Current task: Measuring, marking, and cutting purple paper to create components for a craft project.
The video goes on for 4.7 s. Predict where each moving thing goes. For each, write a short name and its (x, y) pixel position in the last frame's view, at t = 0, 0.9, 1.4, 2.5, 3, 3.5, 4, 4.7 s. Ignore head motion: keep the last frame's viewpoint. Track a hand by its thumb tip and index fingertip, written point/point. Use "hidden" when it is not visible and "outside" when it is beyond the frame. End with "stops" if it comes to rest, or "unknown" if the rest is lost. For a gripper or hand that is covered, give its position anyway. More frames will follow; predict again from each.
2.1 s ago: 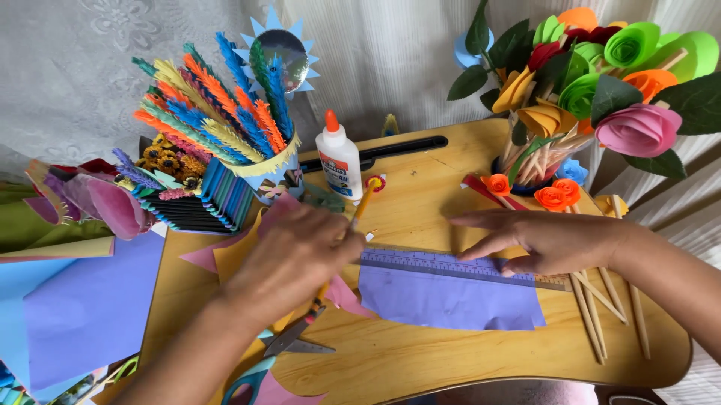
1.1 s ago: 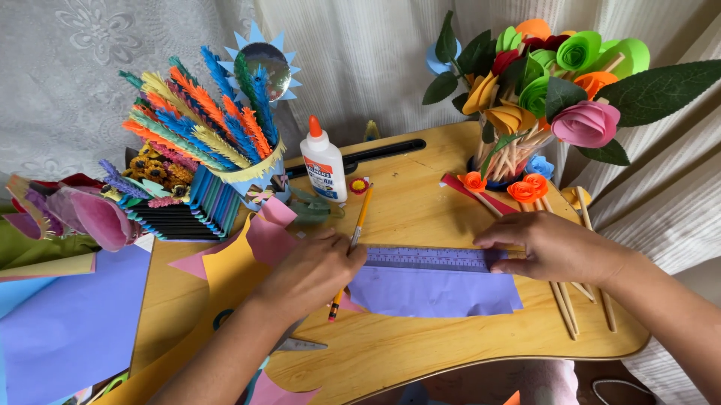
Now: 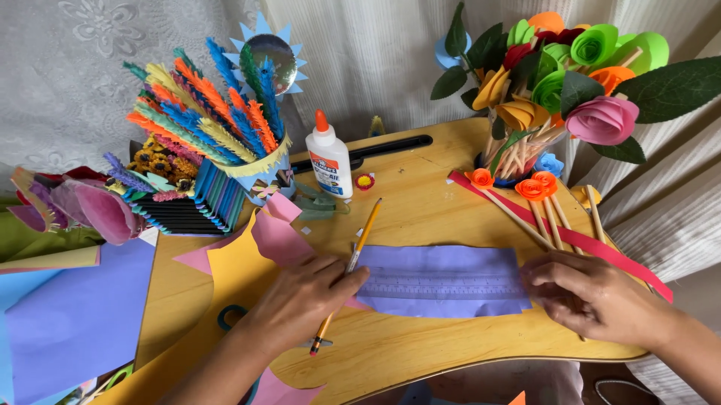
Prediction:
transparent ruler: (434, 286) (423, 276) (421, 281) (422, 279) (422, 279) (427, 278) stops
yellow pencil: (348, 272) (327, 263) (328, 267) (331, 269) (337, 276) stops
left hand: (342, 284)/(362, 273) (331, 284)/(346, 271) (332, 290)/(345, 278) (336, 288)/(345, 280) (339, 291)/(352, 280) stops
right hand: (547, 302)/(534, 287) (521, 295)/(503, 272) (522, 301)/(503, 277) (520, 296)/(499, 274) (520, 296)/(498, 273) (526, 293)/(506, 267) stops

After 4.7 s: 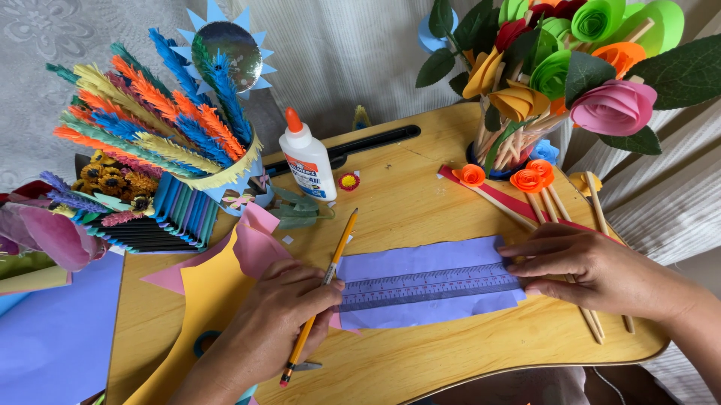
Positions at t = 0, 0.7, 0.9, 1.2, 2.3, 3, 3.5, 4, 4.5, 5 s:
transparent ruler: (424, 287) (424, 288) (424, 288) (424, 289) (434, 293) (431, 293) (440, 293) (380, 301) (378, 301) (444, 288)
yellow pencil: (323, 290) (324, 291) (324, 292) (324, 293) (325, 293) (333, 295) (387, 300) (482, 297) (481, 299) (396, 303)
left hand: (328, 306)/(340, 298) (329, 306)/(341, 299) (328, 306)/(340, 300) (329, 305)/(341, 299) (335, 315)/(342, 302) (358, 324)/(342, 305) (400, 273)/(409, 302) (521, 282)/(487, 303) (519, 282)/(492, 302) (427, 280)/(415, 309)
right hand: (530, 294)/(504, 271) (530, 293)/(506, 273) (530, 294)/(505, 274) (539, 285)/(505, 276) (537, 279)/(488, 286) (538, 282)/(489, 286) (542, 275)/(488, 288) (534, 276)/(490, 294) (536, 276)/(490, 293) (550, 271)/(489, 288)

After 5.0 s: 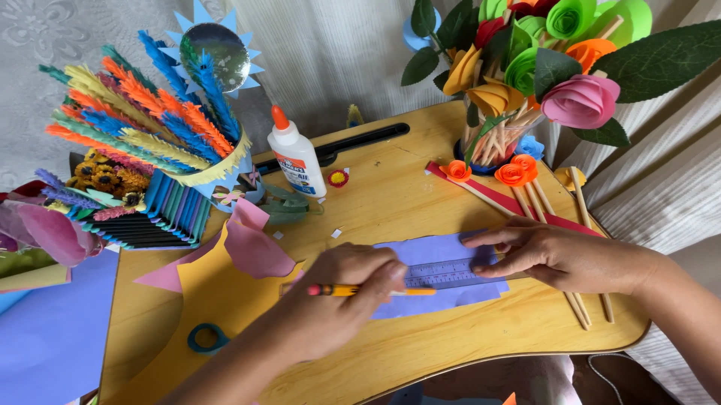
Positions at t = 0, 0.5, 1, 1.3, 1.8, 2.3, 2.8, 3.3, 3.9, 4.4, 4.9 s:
transparent ruler: (419, 276) (410, 279) (432, 267) stops
yellow pencil: (374, 291) (240, 305) (300, 251) (305, 262) stops
purple paper piece: (426, 276) (426, 276) (426, 276) (413, 277) (407, 163) (396, 152) (453, 130) (507, 118) (504, 113) (493, 120) (490, 120)
teal-handled scissors: (214, 340) (214, 340) (214, 340) (214, 340) (237, 371) (230, 376) (246, 230) (391, 264) (398, 264) stops
left hand: (401, 267)/(390, 296) (262, 276)/(270, 310) (268, 292)/(296, 263) (263, 338)/(244, 338) (225, 401)/(226, 369) (207, 396)/(223, 368) (310, 270)/(288, 202) (423, 294)/(409, 256) (421, 301)/(410, 269) (424, 301)/(413, 261) (423, 301)/(411, 271)
right hand: (531, 262)/(470, 278) (528, 266)/(472, 282) (446, 246)/(438, 236) (412, 274)/(406, 238) (429, 163)/(439, 140) (413, 186)/(416, 146) (434, 194)/(448, 145) (474, 185)/(533, 114) (471, 198)/(529, 109) (467, 207)/(513, 115) (466, 209)/(513, 116)

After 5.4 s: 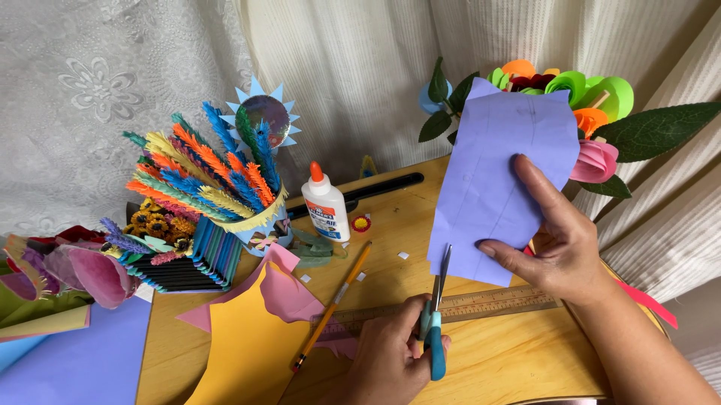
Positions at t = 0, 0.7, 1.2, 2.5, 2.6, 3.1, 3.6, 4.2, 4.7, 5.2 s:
purple paper piece: (502, 180) (483, 194) (483, 201) (477, 206) (477, 211) (470, 211) (469, 209) (456, 214) stops
left hand: (446, 341)/(438, 317) (451, 345)/(439, 318) (448, 341)/(433, 329) (451, 342)/(427, 340) (451, 343)/(431, 338) (448, 343)/(434, 331) (447, 341)/(429, 332) (441, 337)/(423, 332) (444, 339)/(423, 333) (438, 337)/(425, 319)
right hand: (487, 252)/(526, 166) (481, 260)/(503, 171) (482, 261)/(503, 172) (482, 259)/(493, 183) (481, 259)/(492, 185) (472, 270)/(479, 191) (469, 271)/(477, 196) (457, 280)/(459, 205) (465, 271)/(464, 215) (458, 283)/(454, 214)

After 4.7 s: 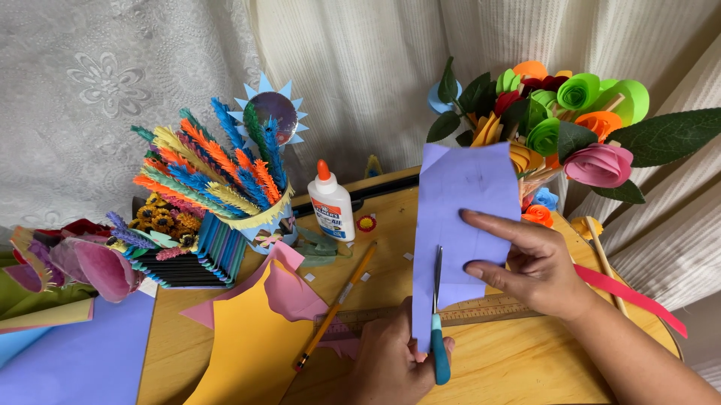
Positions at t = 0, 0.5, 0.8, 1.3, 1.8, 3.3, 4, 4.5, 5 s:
purple paper piece: (466, 220) (462, 221) (465, 224) (468, 232) (467, 235) (459, 244) (447, 252) (440, 259) (441, 263)
teal-handled scissors: (436, 307) (431, 304) (433, 304) (433, 305) (432, 303) (427, 299) (420, 296) (417, 293) (416, 291)
left hand: (448, 342)/(427, 336) (442, 340)/(429, 322) (440, 334)/(428, 324) (443, 337)/(419, 337) (438, 333)/(424, 332) (440, 334)/(424, 329) (439, 328)/(425, 317) (437, 327)/(421, 325) (435, 325)/(425, 316)
right hand: (471, 274)/(471, 217) (464, 286)/(461, 216) (464, 284)/(461, 216) (462, 281)/(457, 221) (461, 281)/(454, 224) (453, 282)/(441, 237) (446, 290)/(429, 245) (443, 295)/(423, 253) (444, 302)/(425, 235)

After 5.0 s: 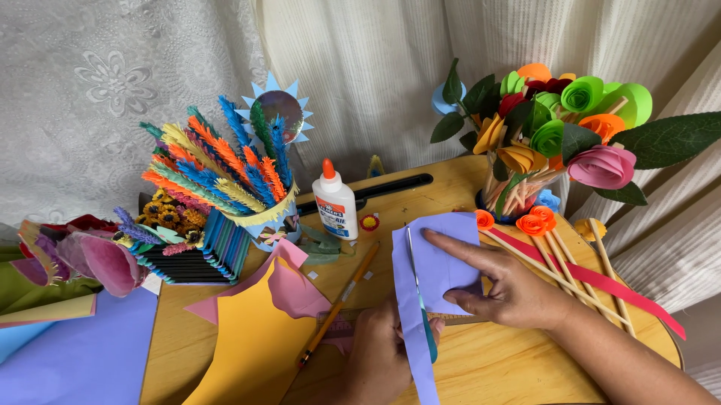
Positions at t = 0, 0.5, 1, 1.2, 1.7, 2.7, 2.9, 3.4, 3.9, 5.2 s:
purple paper piece: (444, 262) (440, 265) (438, 265) (455, 237) (467, 221) (504, 214) (505, 211) (495, 213) stops
teal-handled scissors: (419, 290) (415, 287) (410, 285) (403, 276) (388, 246) (411, 333) (412, 335) (416, 321) stops
narrow purple paper strip: hidden hidden (408, 329) (403, 330) (382, 316) (311, 340) stops
left hand: (437, 324)/(427, 315) (434, 321)/(424, 316) (433, 314)/(427, 313) (430, 310)/(421, 286) (368, 268)/(360, 220) (381, 394)/(383, 339) (388, 387)/(385, 341) (401, 369)/(397, 333) (405, 365)/(395, 330) (398, 366)/(395, 330)
right hand: (447, 301)/(429, 234) (448, 301)/(423, 239) (448, 301)/(420, 238) (455, 267)/(458, 237) (468, 257)/(478, 242) (499, 245)/(526, 197) (496, 258)/(547, 168) (488, 266)/(538, 170) (484, 271)/(528, 176) (481, 273)/(526, 178)

